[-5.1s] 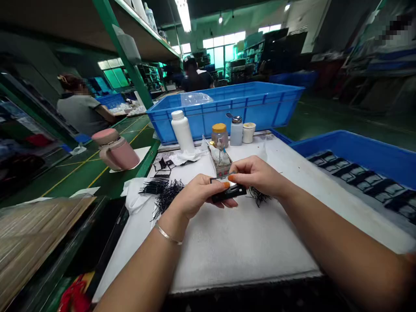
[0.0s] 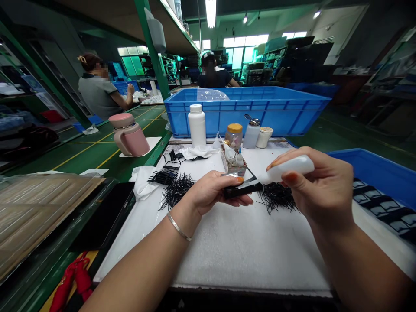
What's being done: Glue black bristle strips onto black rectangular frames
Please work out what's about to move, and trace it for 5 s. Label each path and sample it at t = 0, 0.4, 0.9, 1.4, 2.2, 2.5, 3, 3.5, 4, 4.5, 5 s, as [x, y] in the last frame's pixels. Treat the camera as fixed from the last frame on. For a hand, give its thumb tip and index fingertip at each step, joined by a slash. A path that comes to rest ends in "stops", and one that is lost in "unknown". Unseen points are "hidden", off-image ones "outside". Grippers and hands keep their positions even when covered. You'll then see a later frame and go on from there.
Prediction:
black rectangular frame: [242, 185] [242, 185] [242, 186] [242, 186] [239, 180] [236, 178] [232, 173] [226, 169] [232, 171] [235, 173] [236, 173]
small white glue bottle: [288, 169] [298, 165] [295, 166] [295, 166] [325, 138] [287, 155] [277, 162] hidden hidden hidden hidden
thin metal pick: [248, 170] [248, 170] [248, 170] [248, 170] hidden hidden hidden [234, 149] [260, 158] [256, 162] [266, 161]
left hand: [245, 177]/[249, 193] [244, 176]/[248, 193] [245, 177]/[248, 194] [246, 176]/[248, 193] [241, 173]/[245, 188] [239, 170]/[242, 185] [233, 167]/[238, 178] [227, 162]/[236, 172] [229, 161]/[240, 173] [231, 162]/[244, 175] [232, 163]/[243, 178]
right hand: [279, 172]/[277, 170] [292, 165]/[284, 167] [287, 166]/[282, 168] [287, 168]/[282, 168] [332, 130]/[317, 137] [276, 156]/[284, 151] [283, 139]/[282, 139] [237, 145]/[238, 154] [279, 140]/[270, 149] [263, 152]/[255, 158] [286, 143]/[276, 153]

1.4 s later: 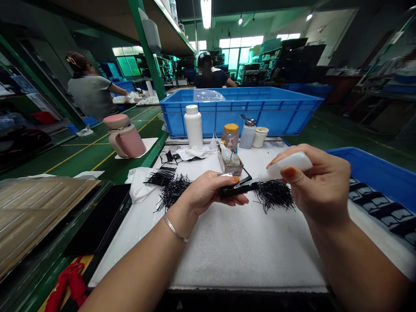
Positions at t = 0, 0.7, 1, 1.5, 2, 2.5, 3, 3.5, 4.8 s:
black rectangular frame: [238, 185] [235, 180] [232, 178] [228, 173] [222, 169] [228, 171] [231, 174] [232, 173] [209, 157]
small white glue bottle: [287, 166] [316, 138] [281, 154] [272, 163] stops
thin metal pick: [244, 170] hidden hidden hidden [230, 150] [254, 158] [251, 162] [260, 161] [237, 140]
left hand: [241, 176]/[244, 193] [237, 173]/[241, 188] [235, 170]/[238, 185] [229, 168]/[234, 178] [223, 162]/[232, 172] [224, 162]/[236, 173] [227, 163]/[239, 175] [228, 163]/[238, 178] [204, 148]/[211, 157]
right hand: [280, 167]/[275, 168] [323, 130]/[309, 137] [271, 156]/[279, 150] [277, 139]/[276, 139] [232, 145]/[234, 154] [272, 141]/[264, 149] [257, 152]/[250, 158] [279, 143]/[270, 153] [245, 127]/[243, 136]

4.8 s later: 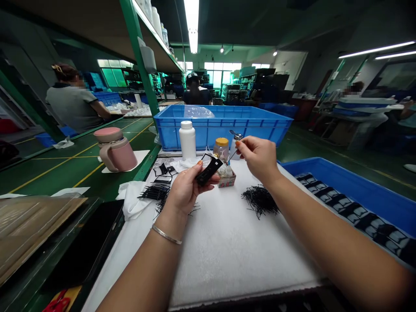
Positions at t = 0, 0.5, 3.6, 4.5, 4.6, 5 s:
thin metal pick: [233, 154] [227, 161] hidden hidden hidden hidden
left hand: [204, 161]/[210, 169] [209, 164]/[218, 173] [172, 181]/[172, 180] [173, 181]/[161, 175] [172, 181]/[162, 174] [172, 180]/[161, 166]
right hand: [237, 142]/[236, 150] [228, 151]/[229, 160] unknown

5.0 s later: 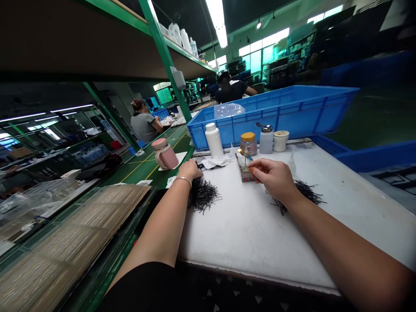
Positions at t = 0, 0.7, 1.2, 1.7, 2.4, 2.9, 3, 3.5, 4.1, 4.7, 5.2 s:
black rectangular frame: [200, 167] [199, 166] [196, 166] [240, 172] [242, 175] [258, 187] [258, 187] [258, 187] [264, 176] [267, 154] [253, 166]
left hand: [201, 176]/[193, 164] [201, 178]/[193, 164] [204, 170]/[193, 153] [237, 158]/[246, 152] [245, 169]/[230, 152] [249, 175]/[245, 175] [253, 187]/[246, 184] [248, 188]/[249, 189] [254, 181]/[254, 180] [273, 202]/[277, 206] [244, 174]/[248, 171]
right hand: [253, 170]/[248, 169] [253, 170]/[247, 170] [252, 171]/[248, 171] [251, 166]/[244, 167] [241, 180]/[243, 184] [269, 162]/[267, 166] [269, 164]/[266, 168] [270, 163]/[267, 167] [261, 167]/[265, 175] [271, 154]/[271, 153] [259, 171]/[250, 163]

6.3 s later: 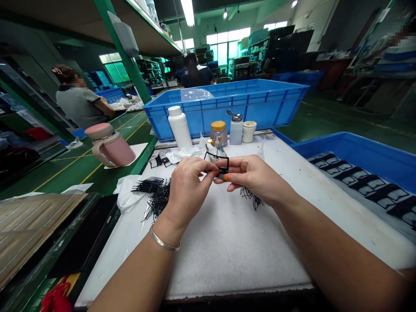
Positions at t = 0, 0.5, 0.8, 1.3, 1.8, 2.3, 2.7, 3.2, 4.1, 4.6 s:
black rectangular frame: [218, 165] [215, 167] [215, 167] [213, 170] [209, 176] [212, 168] [208, 173] [209, 171] [207, 171] [206, 173]
thin black bristle strip: hidden hidden hidden hidden hidden [182, 176] [203, 178] stops
left hand: [215, 170]/[218, 171] [212, 167]/[205, 156] [215, 166]/[210, 160] [192, 165]/[190, 159] [179, 202]/[186, 205] [189, 172]/[189, 166] [202, 176]/[197, 170] [206, 178]/[202, 179] [202, 177]/[199, 180] [202, 178]/[198, 180]
right hand: [222, 177]/[210, 166] [221, 171]/[212, 167] [222, 173]/[211, 169] [217, 174]/[216, 174] [213, 180]/[209, 179] [217, 173]/[215, 176] [214, 173]/[214, 181] [214, 172]/[211, 175] [211, 173]/[207, 173] [209, 176]/[206, 176]

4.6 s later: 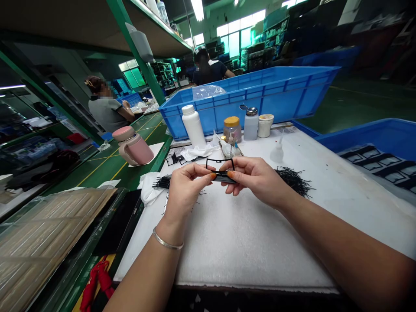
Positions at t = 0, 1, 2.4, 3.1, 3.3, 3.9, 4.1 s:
right hand: [224, 172]/[220, 173] [224, 178]/[224, 178] [221, 177]/[219, 174] [222, 180]/[224, 181] [223, 180]/[221, 179] stops

